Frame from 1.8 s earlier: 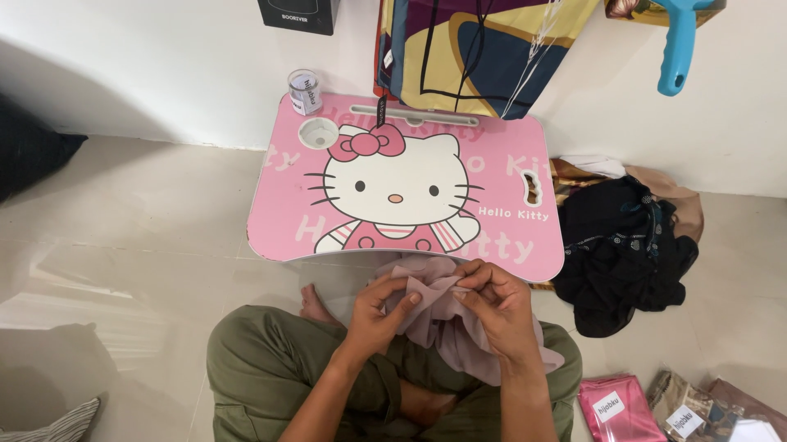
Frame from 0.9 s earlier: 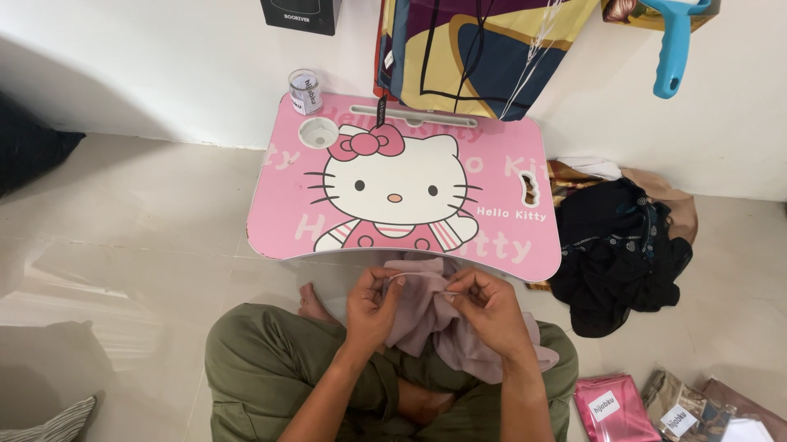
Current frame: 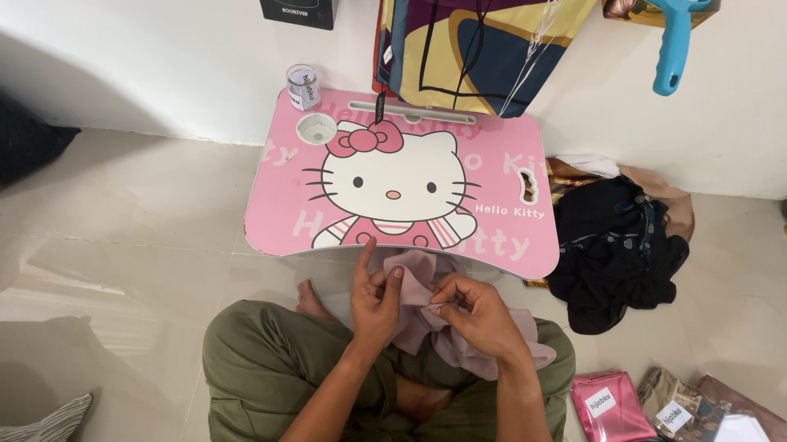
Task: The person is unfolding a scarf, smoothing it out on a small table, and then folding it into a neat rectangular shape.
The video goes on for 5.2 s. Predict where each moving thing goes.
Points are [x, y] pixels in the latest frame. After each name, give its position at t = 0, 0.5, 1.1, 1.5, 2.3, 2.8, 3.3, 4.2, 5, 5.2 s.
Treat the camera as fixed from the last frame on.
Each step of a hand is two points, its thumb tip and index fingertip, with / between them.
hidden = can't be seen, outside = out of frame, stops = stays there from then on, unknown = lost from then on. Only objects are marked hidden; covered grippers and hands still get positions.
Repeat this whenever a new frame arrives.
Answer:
dusty pink scarf: [425, 314] [429, 318] [429, 317] [439, 310] [441, 314] [433, 313] [423, 313] [414, 320] [420, 317] [420, 320]
left hand: [393, 276]/[375, 248] [391, 270]/[395, 255] [390, 269]/[393, 256] [379, 263]/[382, 262] [419, 278]/[418, 270] [423, 283]/[421, 266] [414, 299]/[424, 294] [403, 301]/[414, 289] [408, 291]/[417, 286] [408, 291]/[416, 289]
right hand: [436, 308]/[432, 303] [444, 299]/[444, 293] [441, 296]/[441, 288] [482, 272]/[486, 267] [453, 276]/[459, 272] [437, 284]/[437, 278] [430, 297]/[427, 293] [423, 296]/[421, 290] [426, 287]/[425, 282] [427, 286]/[428, 282]

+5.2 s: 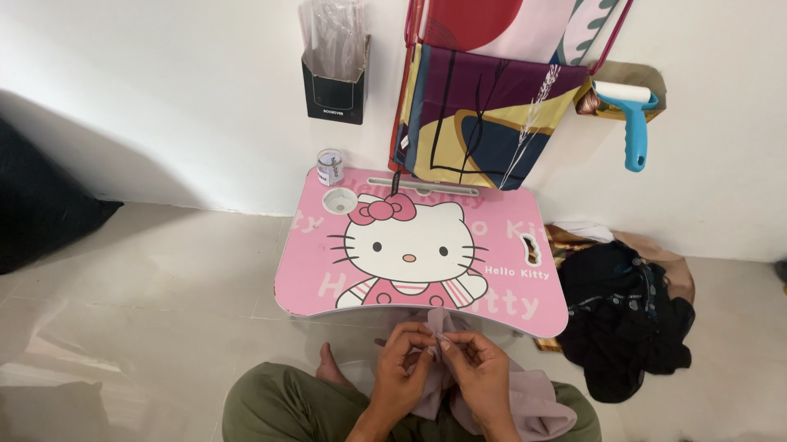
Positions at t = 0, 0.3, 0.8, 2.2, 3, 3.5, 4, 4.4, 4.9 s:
dusty pink scarf: [440, 378] [443, 383] [436, 381] [462, 378] [465, 379] [464, 382] [494, 386] [498, 385] [472, 383]
left hand: [429, 347]/[436, 346] [430, 348]/[437, 349] [429, 349]/[436, 344] [451, 339]/[453, 335] [459, 341]/[459, 340] [463, 346]/[463, 340] [474, 328]/[475, 322] [475, 332]/[484, 321] [468, 366]/[444, 357]
right hand: [445, 344]/[445, 340] [448, 344]/[448, 342] [444, 343]/[442, 339] [465, 340]/[469, 320] [471, 344]/[466, 339] [464, 349]/[467, 345] [485, 328]/[485, 327] [506, 320]/[506, 313] [526, 317]/[528, 309]

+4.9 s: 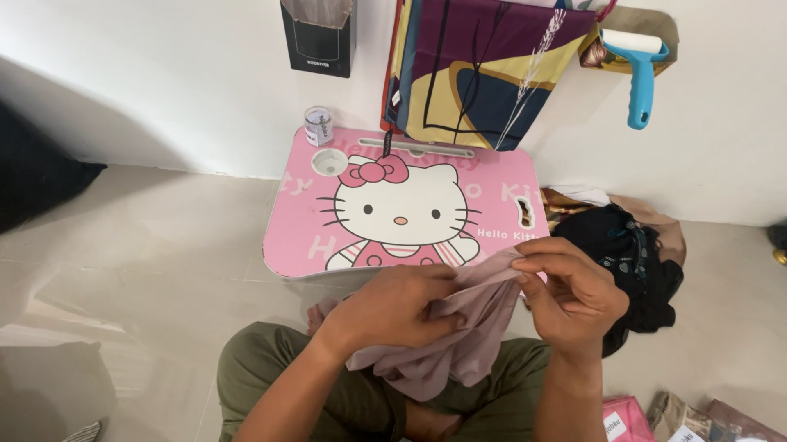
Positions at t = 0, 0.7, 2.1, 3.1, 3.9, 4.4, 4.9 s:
dusty pink scarf: [461, 334] [482, 317] [501, 322] [511, 302] [513, 299] [513, 298] [507, 309]
left hand: [458, 318]/[434, 309] [406, 333]/[376, 315] [512, 310]/[510, 301] [357, 330]/[356, 315] [317, 287]/[329, 288] [311, 298]/[314, 278] [323, 329]/[330, 318]
right hand: [517, 269]/[520, 261] [628, 277]/[639, 273] [530, 293]/[533, 289] [693, 235]/[705, 239] [735, 230]/[743, 234] [732, 240]/[741, 246] [697, 241]/[711, 245]

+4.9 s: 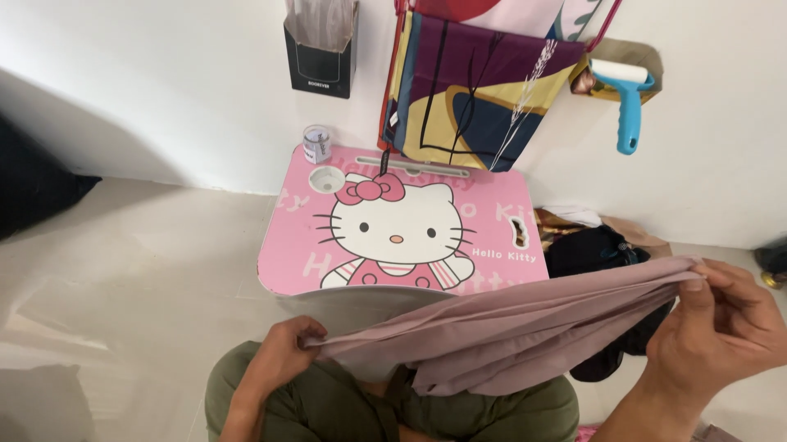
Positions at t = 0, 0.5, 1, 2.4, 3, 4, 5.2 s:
dusty pink scarf: [504, 331] [502, 335] [421, 283] [439, 299] [451, 297] [461, 296] [453, 302]
left hand: [317, 351]/[325, 339] [292, 326]/[296, 315] [179, 215]/[182, 206] [231, 247]/[247, 243] [243, 239]/[254, 235] [255, 240]/[258, 237] [242, 231]/[239, 220]
right hand: [689, 266]/[703, 271] [687, 265]/[703, 267] [703, 203]/[717, 206] [657, 245]/[667, 243] [685, 256]/[698, 260] [699, 260]/[710, 260] [693, 276]/[707, 275]

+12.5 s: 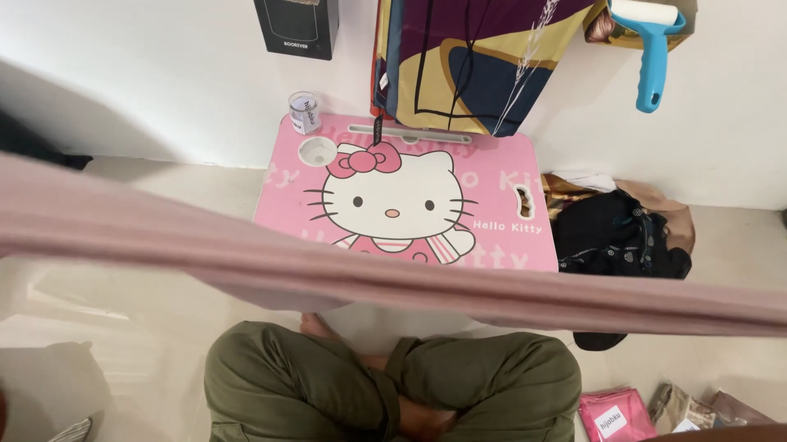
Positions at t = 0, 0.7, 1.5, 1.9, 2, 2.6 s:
dusty pink scarf: hidden [428, 217] [400, 216] [401, 228] [399, 213] [402, 194]

